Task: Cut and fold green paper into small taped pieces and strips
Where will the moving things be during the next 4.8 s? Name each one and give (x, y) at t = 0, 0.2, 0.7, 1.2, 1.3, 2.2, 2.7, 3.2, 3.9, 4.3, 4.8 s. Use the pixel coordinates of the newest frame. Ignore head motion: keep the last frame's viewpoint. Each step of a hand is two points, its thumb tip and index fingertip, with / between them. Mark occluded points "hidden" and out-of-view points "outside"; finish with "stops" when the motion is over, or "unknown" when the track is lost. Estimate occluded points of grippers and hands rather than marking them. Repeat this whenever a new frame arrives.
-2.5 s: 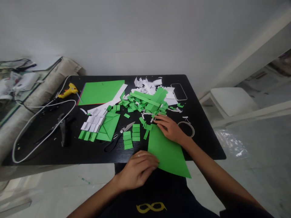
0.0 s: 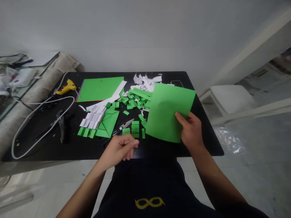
green paper sheet: (168, 113) (164, 120) (148, 135) (149, 135) (148, 137) (150, 141) (144, 147) (140, 153) (138, 155) stops
left hand: (139, 139)/(135, 151) (132, 131)/(135, 137) (137, 136)/(136, 139) (140, 135)/(130, 141) (139, 136)/(129, 143) (153, 143)/(144, 128) (151, 141)/(146, 132) (148, 130)/(146, 129) (152, 137)/(147, 133) (150, 138)/(148, 135) (151, 141)/(146, 138)
right hand: (174, 113)/(174, 110) (171, 117)/(169, 114) (155, 128)/(157, 124) (155, 129)/(154, 126) (157, 126)/(155, 124) (156, 128)/(157, 130) (151, 128)/(154, 126) (151, 133)/(152, 125) (150, 142)/(152, 131) (151, 140)/(152, 133) (151, 142)/(153, 135)

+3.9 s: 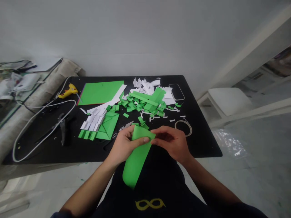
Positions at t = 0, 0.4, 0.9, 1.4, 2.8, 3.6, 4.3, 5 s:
green paper sheet: (137, 156) (137, 157) (138, 157) (137, 157) (139, 153) (136, 158) (141, 139) (155, 150)
left hand: (150, 138)/(146, 135) (149, 140)/(147, 137) (150, 143)/(145, 140) (150, 143)/(146, 142) (134, 122)/(133, 128) (142, 124)/(141, 131) (127, 129)/(125, 131) (142, 136)/(140, 127)
right hand: (149, 143)/(151, 133) (150, 141)/(151, 134) (150, 142)/(152, 137) (149, 144)/(152, 137) (152, 129)/(152, 130) (148, 130)/(150, 131) (165, 144)/(165, 140) (147, 133)/(151, 127)

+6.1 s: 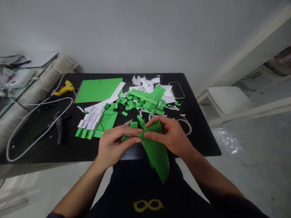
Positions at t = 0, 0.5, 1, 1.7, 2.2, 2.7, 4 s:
green paper sheet: (156, 151) (157, 151) (157, 151) (156, 148) (157, 148) (152, 149) (146, 153)
left hand: (141, 140)/(143, 132) (141, 141)/(143, 133) (141, 140)/(142, 133) (139, 135)/(135, 142) (137, 135)/(135, 141) (131, 137)/(129, 143) (122, 142)/(118, 149)
right hand: (143, 139)/(146, 128) (143, 140)/(146, 129) (142, 141)/(145, 129) (143, 136)/(146, 130) (152, 121)/(153, 128) (146, 130)/(148, 133) (162, 142)/(165, 144)

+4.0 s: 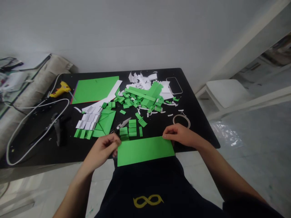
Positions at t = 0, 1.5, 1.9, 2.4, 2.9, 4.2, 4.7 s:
green paper sheet: (145, 150) (149, 149) (150, 145) (149, 141) stops
left hand: (121, 140)/(117, 147) (142, 145)/(146, 141) (144, 150)/(149, 146) (141, 152)/(150, 146) (144, 151)/(152, 147) (148, 153)/(156, 149) (132, 157)/(139, 156)
right hand: (160, 139)/(164, 140) (156, 140)/(154, 138) (157, 136)/(154, 136) (153, 151)/(145, 146) (156, 151)/(149, 149) (158, 134)/(155, 136) (158, 135)/(156, 136)

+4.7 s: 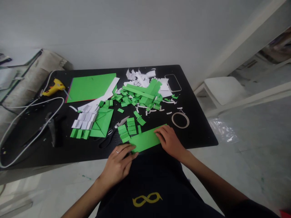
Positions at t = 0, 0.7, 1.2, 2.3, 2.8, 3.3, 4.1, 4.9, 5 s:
left hand: (131, 156)/(138, 154) (140, 148)/(144, 146) (141, 148)/(143, 148) (149, 150)/(150, 150) (159, 143)/(156, 145) (156, 144)/(152, 155) (136, 155)/(128, 167) (145, 149)/(142, 154) (145, 149)/(141, 154)
right hand: (157, 133)/(154, 134) (147, 147)/(148, 147) (157, 143)/(158, 146) (158, 138)/(157, 141) (160, 137)/(158, 138) (159, 138)/(158, 139) (159, 138)/(158, 140) (153, 144)/(153, 148) (157, 143)/(157, 146)

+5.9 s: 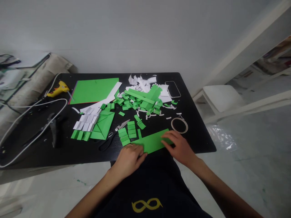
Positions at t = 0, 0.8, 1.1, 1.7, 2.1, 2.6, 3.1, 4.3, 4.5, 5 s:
green paper sheet: (152, 142) (157, 145) (158, 147) (158, 144) (156, 144) (156, 144) (158, 146) (155, 150) (153, 150) (149, 146)
left hand: (145, 153)/(140, 158) (143, 155)/(136, 161) (143, 154)/(136, 160) (143, 153)/(136, 160) (143, 153)/(136, 160) (142, 155)/(144, 147) (145, 159)/(149, 153) (137, 130)/(138, 127) (138, 127)/(139, 122) (139, 125)/(142, 121)
right hand: (164, 140)/(161, 138) (157, 149)/(151, 137) (157, 151)/(155, 141) (157, 149)/(152, 136) (157, 147)/(152, 139) (158, 148)/(155, 146) (156, 157)/(155, 150) (144, 135)/(142, 131) (142, 130)/(142, 128) (145, 124)/(144, 125)

